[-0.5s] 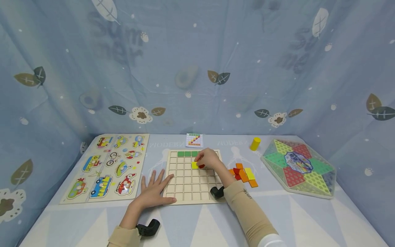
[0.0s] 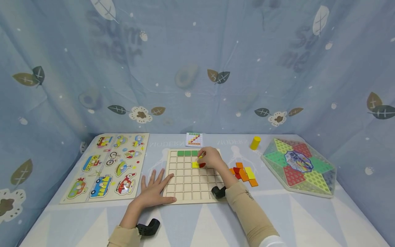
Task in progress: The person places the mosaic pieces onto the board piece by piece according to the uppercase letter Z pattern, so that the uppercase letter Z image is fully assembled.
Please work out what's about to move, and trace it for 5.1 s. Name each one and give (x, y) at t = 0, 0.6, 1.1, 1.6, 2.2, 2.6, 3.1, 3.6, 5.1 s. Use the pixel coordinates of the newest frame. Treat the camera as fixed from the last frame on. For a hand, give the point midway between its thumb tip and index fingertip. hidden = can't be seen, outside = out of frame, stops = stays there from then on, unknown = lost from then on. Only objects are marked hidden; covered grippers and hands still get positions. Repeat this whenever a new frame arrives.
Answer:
red quarter-circle tile: (236, 170) (236, 170) (236, 170) (236, 169) (228, 167) (217, 170) (204, 169) (195, 171) (195, 172)
right hand: (196, 160) (216, 158) (234, 159) (231, 170) (223, 161) (210, 164) (203, 171) (194, 169) (225, 161)

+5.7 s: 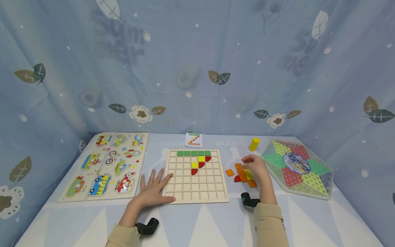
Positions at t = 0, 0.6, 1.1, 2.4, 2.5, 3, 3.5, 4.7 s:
yellow square tile: (248, 171) (245, 170) (245, 170) (227, 161) (222, 161) (208, 164) (195, 166) (187, 172)
right hand: (241, 164) (243, 171) (243, 173) (223, 160) (220, 161) (205, 163) (193, 165) (187, 168)

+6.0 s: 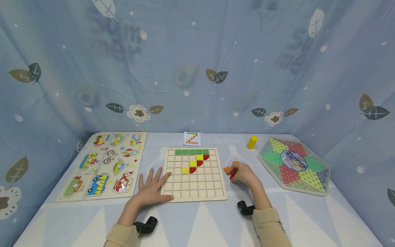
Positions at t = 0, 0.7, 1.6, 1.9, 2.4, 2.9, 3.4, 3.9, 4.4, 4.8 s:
red quarter-circle tile: (233, 175) (236, 175) (216, 170) (209, 171) (196, 173) (185, 176) stops
right hand: (228, 179) (233, 181) (210, 171) (203, 169) (192, 171) (184, 175) (184, 177) (189, 170) (214, 165) (233, 164)

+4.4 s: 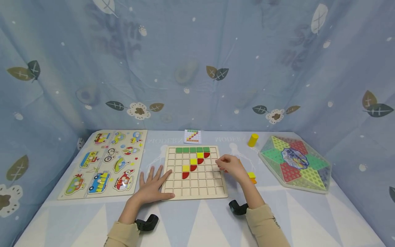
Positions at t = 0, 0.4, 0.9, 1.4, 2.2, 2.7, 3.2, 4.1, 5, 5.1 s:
yellow square tile: (251, 175) (251, 175) (250, 174) (238, 163) (187, 169) (178, 175) stops
right hand: (215, 163) (234, 162) (247, 175) (236, 166) (186, 169) (177, 175) (178, 171) (219, 163) (225, 166) (222, 164)

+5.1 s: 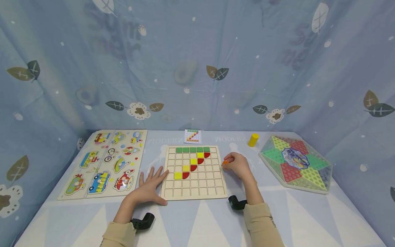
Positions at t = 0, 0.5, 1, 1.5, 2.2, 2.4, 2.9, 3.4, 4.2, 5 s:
orange square tile: (225, 163) (201, 167) (179, 179) (178, 183) stops
orange square tile: (237, 162) (237, 162) (237, 162) (237, 162) (237, 162) (237, 162) (237, 161) (236, 161) (222, 159) (187, 180)
right hand: (222, 164) (199, 167) (178, 178) (176, 183) (187, 171) (198, 165) (222, 156) (233, 158) (218, 160) (184, 178)

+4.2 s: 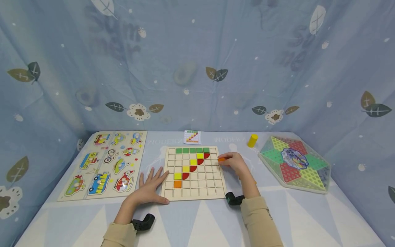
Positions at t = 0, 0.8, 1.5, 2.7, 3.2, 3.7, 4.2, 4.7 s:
orange square tile: (222, 160) (187, 180) (185, 184) stops
orange square tile: (239, 168) (239, 168) (239, 168) (239, 168) (238, 168) (204, 169) (194, 183) (194, 183)
right hand: (217, 161) (184, 178) (184, 184) (236, 167) (236, 169) (204, 169) (192, 182) (192, 182)

